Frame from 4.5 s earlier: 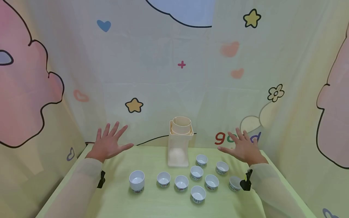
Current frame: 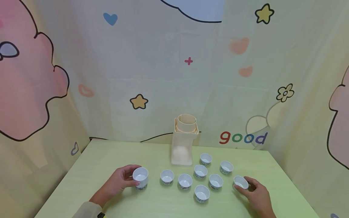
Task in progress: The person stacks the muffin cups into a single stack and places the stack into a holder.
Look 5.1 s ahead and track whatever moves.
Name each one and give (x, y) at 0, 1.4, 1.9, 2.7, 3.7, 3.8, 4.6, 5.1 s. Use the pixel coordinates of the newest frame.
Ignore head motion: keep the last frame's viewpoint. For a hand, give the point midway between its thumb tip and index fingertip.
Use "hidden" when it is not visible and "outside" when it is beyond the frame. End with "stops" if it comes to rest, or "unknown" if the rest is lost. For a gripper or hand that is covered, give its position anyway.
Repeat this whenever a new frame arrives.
white muffin cup with blue print: (240, 183) (228, 181) (219, 180) (203, 179) (183, 180) (181, 180) (169, 179) (161, 178)
right hand: (236, 177) (224, 172) (216, 171) (202, 172) (183, 173) (182, 173) (171, 172) (164, 171)

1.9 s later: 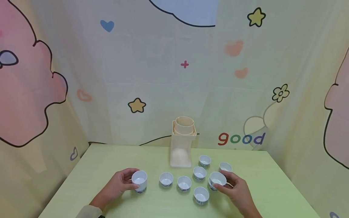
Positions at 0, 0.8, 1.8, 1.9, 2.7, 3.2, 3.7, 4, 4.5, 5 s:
white muffin cup with blue print: (218, 180) (202, 180) (182, 182) (180, 181) (168, 180) (160, 180) (152, 178) (149, 177) (146, 174) (143, 173)
right hand: (215, 172) (200, 173) (182, 175) (181, 175) (170, 174) (163, 173) (155, 171) (152, 170) (149, 168) (147, 167)

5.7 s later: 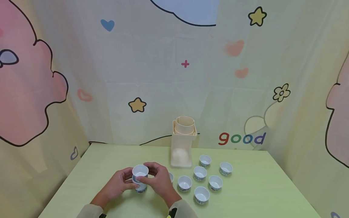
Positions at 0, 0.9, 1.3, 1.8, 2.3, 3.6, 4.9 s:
right hand: (145, 166) (145, 169) (145, 171) (144, 171) (146, 171) (164, 175) (197, 183)

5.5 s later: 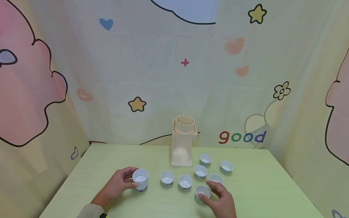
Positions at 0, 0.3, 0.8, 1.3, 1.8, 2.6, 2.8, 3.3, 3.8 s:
white muffin cup with blue print: (202, 194) (202, 194) (203, 194) (203, 194) (202, 194) (198, 195) (197, 195) (195, 194) (191, 190)
right hand: (201, 182) (202, 183) (202, 186) (201, 186) (201, 187) (196, 188) (195, 187) (193, 185) (190, 182)

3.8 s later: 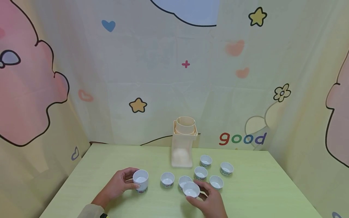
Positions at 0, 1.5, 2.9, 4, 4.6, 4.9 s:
white muffin cup with blue print: (191, 191) (174, 181) (153, 175) (143, 170) (141, 173) (141, 175)
right hand: (190, 183) (176, 175) (157, 168) (147, 164) (145, 166) (146, 167)

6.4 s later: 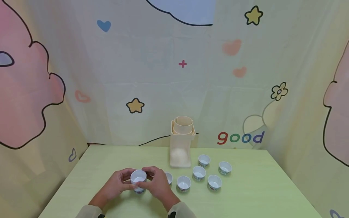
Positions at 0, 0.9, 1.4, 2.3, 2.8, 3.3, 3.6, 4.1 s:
right hand: (144, 172) (158, 169) (177, 167) (210, 160) (222, 157) (224, 158) (224, 160) (223, 161)

